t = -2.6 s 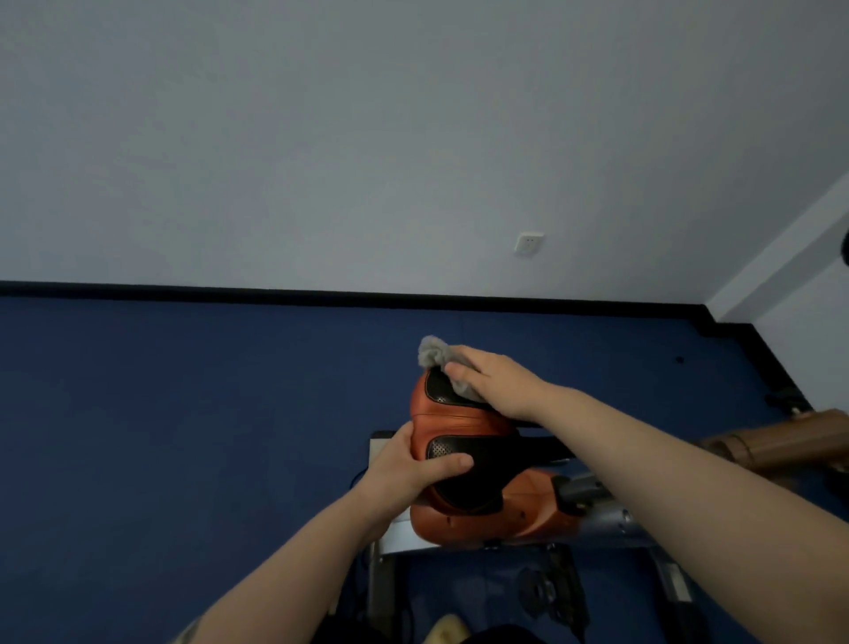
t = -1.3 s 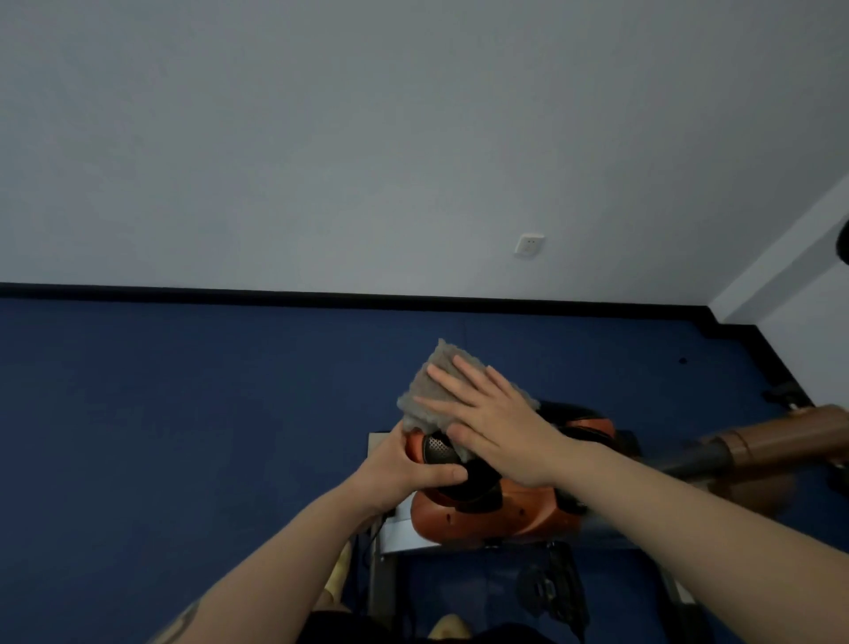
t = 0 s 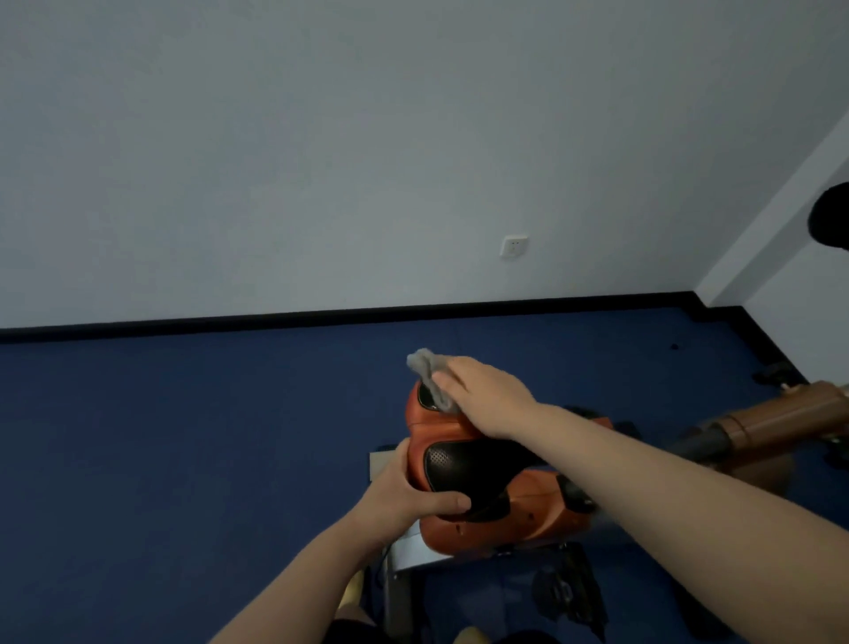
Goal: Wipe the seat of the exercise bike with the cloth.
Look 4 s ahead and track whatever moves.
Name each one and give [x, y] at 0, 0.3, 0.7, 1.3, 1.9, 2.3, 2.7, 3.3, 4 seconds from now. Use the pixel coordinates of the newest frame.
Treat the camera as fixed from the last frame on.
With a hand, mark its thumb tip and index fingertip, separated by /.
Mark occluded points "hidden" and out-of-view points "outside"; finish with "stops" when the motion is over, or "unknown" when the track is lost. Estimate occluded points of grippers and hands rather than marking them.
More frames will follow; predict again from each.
gray cloth: [432, 377] [444, 372] [448, 379] [510, 403] [571, 402] [532, 416] [519, 438] [490, 437] [490, 437]
left hand: [468, 511]/[450, 447] [463, 504]/[439, 423] [465, 507]/[411, 370] [470, 368]/[487, 376] [490, 376]/[500, 386] [487, 375]/[499, 386] [473, 366]/[489, 375] [470, 364]/[487, 376] [494, 376]/[476, 390]
right hand: [436, 372]/[432, 358] [445, 365]/[444, 357] [446, 372]/[448, 356] [511, 394]/[512, 387] [554, 400]/[609, 393] [503, 413]/[568, 416] [494, 425]/[562, 435] [469, 433]/[541, 439] [496, 434]/[516, 451]

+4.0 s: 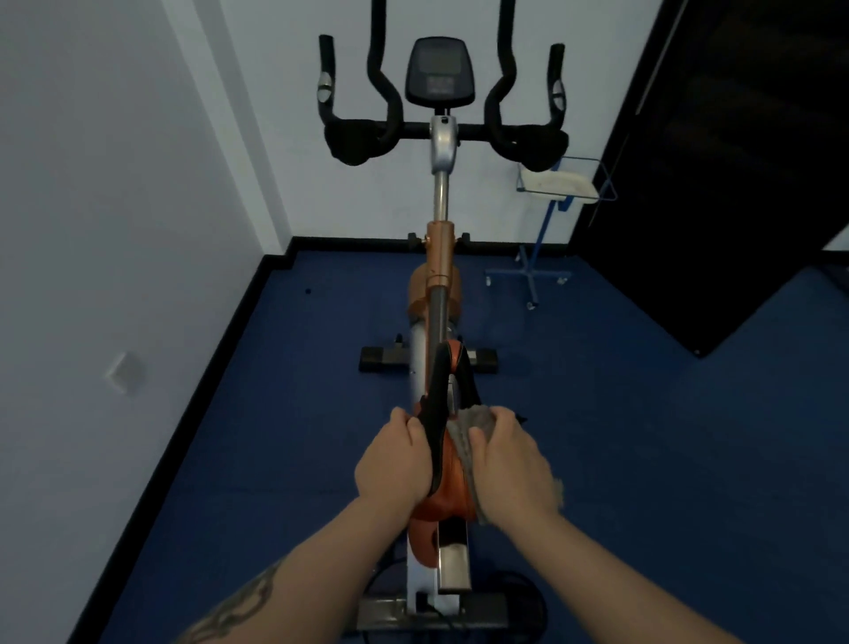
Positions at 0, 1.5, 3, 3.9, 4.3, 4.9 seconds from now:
left hand: [407, 415]/[414, 439] [416, 411]/[427, 415] stops
right hand: [479, 424]/[485, 414] [480, 422]/[488, 418] [475, 422]/[493, 421] [477, 416]/[491, 418] [489, 408]/[497, 421] [475, 430]/[492, 422]

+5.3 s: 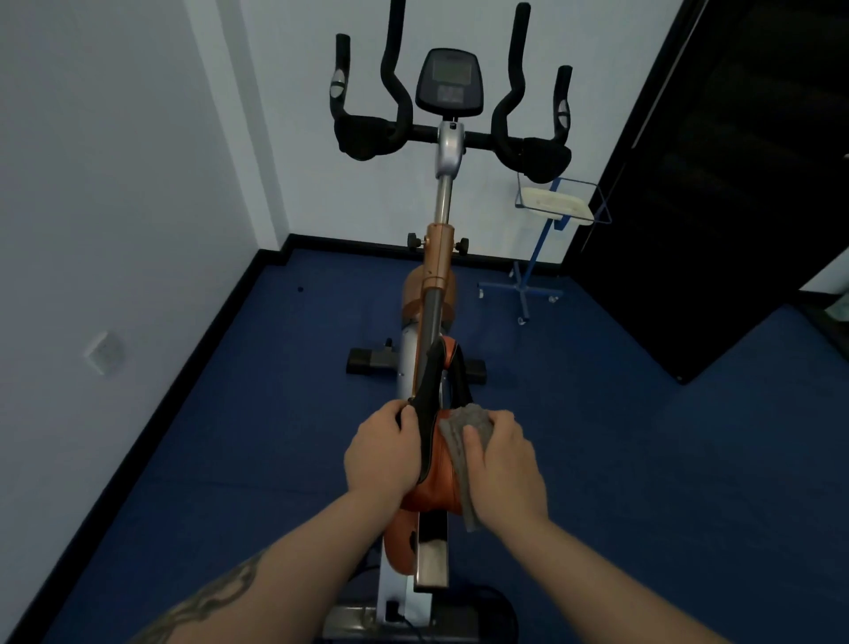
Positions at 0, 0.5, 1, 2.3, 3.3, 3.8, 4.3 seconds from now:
gray cloth: [466, 436] [456, 409] [451, 370] [418, 406] [418, 419] [397, 440] [394, 453]
left hand: [404, 402]/[415, 403] [402, 402]/[414, 403] [397, 404]/[408, 407] [387, 431]/[388, 417] [413, 432]/[364, 433] [499, 455]/[431, 446] [501, 458]/[459, 448]
right hand: [471, 422]/[482, 419] [457, 398]/[476, 399] [444, 375]/[465, 377] [407, 394]/[411, 402] [408, 408]/[390, 414] [369, 433]/[353, 446] [387, 508]/[382, 519]

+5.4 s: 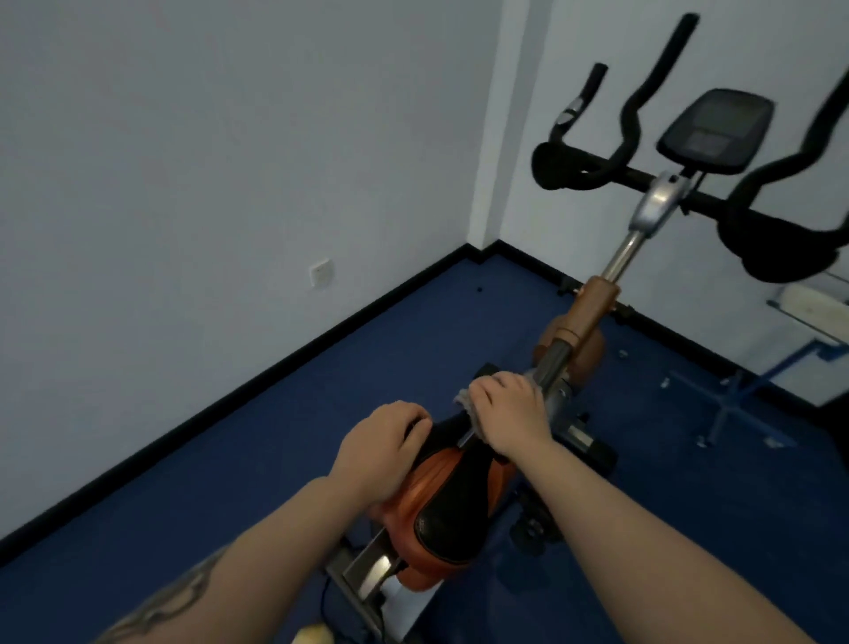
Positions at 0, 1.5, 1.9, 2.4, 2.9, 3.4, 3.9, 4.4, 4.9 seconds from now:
gray cloth: [474, 405] [484, 450] [453, 467] [451, 462] [443, 472] [444, 472] [471, 457] [443, 551] [376, 554]
left hand: [428, 418]/[433, 420] [427, 415]/[439, 420] [419, 415]/[438, 419] [417, 417]/[438, 418] [412, 419]/[435, 419] [415, 417]/[438, 414] [413, 416]/[436, 410] [385, 435]/[408, 414] [348, 571]/[369, 540]
right hand: [475, 386]/[472, 387] [472, 461]/[501, 454] [439, 478]/[487, 456] [445, 464]/[483, 437] [418, 476]/[449, 437] [436, 481]/[471, 448] [478, 461]/[510, 446] [451, 550]/[484, 520] [388, 544]/[400, 521]

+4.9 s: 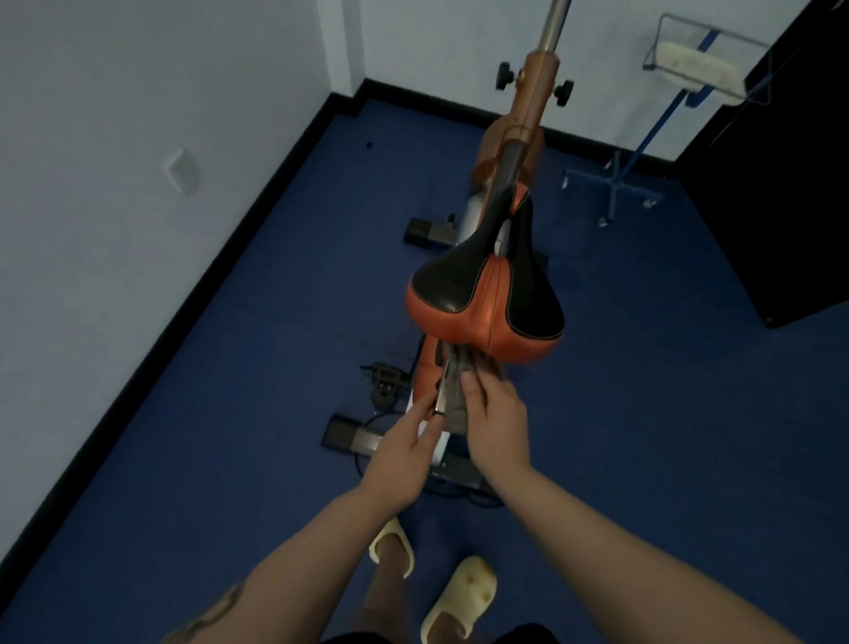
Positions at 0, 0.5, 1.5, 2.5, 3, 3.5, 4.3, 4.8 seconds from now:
gray cloth: [459, 389] [443, 384] [445, 376] [441, 370] [445, 377] [432, 374] [547, 325] [508, 278]
left hand: [441, 415]/[445, 383] [470, 428]/[453, 394] [477, 421]/[455, 385] [470, 418]/[450, 408] [472, 419]/[450, 404] [454, 428]/[442, 403] [466, 317]/[503, 301] [453, 277]/[469, 245]
right hand: [470, 374]/[463, 355] [441, 379]/[422, 359] [447, 373]/[428, 357] [437, 381]/[415, 371] [447, 372]/[427, 355] [437, 380]/[426, 372] [566, 289]/[549, 264] [499, 290]/[521, 250]

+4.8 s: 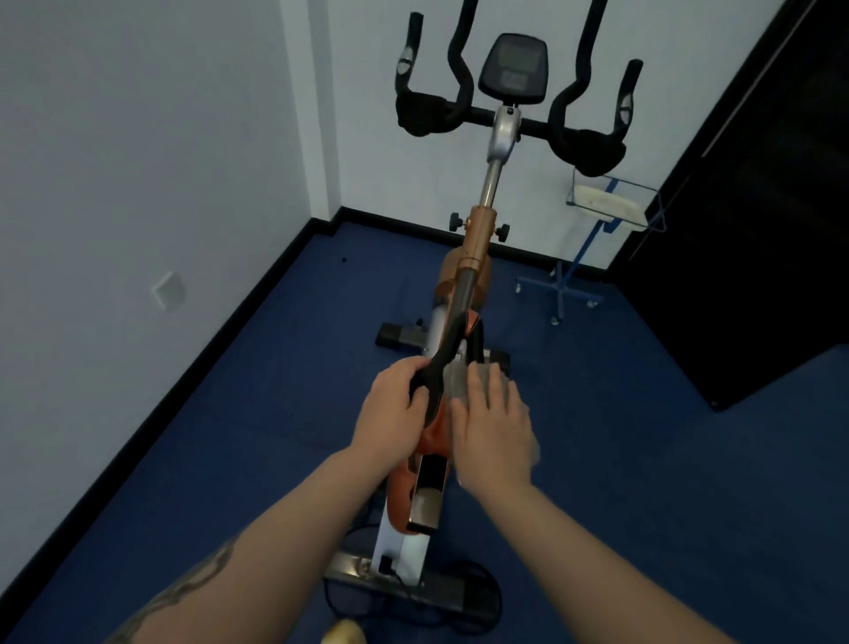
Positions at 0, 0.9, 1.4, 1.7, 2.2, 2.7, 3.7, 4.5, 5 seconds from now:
gray cloth: [467, 385] [466, 377] [468, 346] [449, 320] [440, 362] [411, 407] [401, 394] [447, 322] [475, 406]
left hand: [421, 386]/[433, 359] [417, 369]/[428, 352] [414, 355]/[421, 349] [405, 360]/[416, 355] [447, 388]/[397, 372] [466, 402]/[390, 394] [465, 422]/[422, 397] [466, 420]/[438, 353] [442, 381]/[430, 362]
right hand: [460, 396]/[477, 361] [455, 390]/[472, 357] [467, 343]/[494, 324] [451, 301]/[442, 305] [425, 345]/[423, 361] [378, 400]/[365, 411] [388, 380]/[376, 387] [438, 318]/[433, 314] [475, 402]/[486, 363]

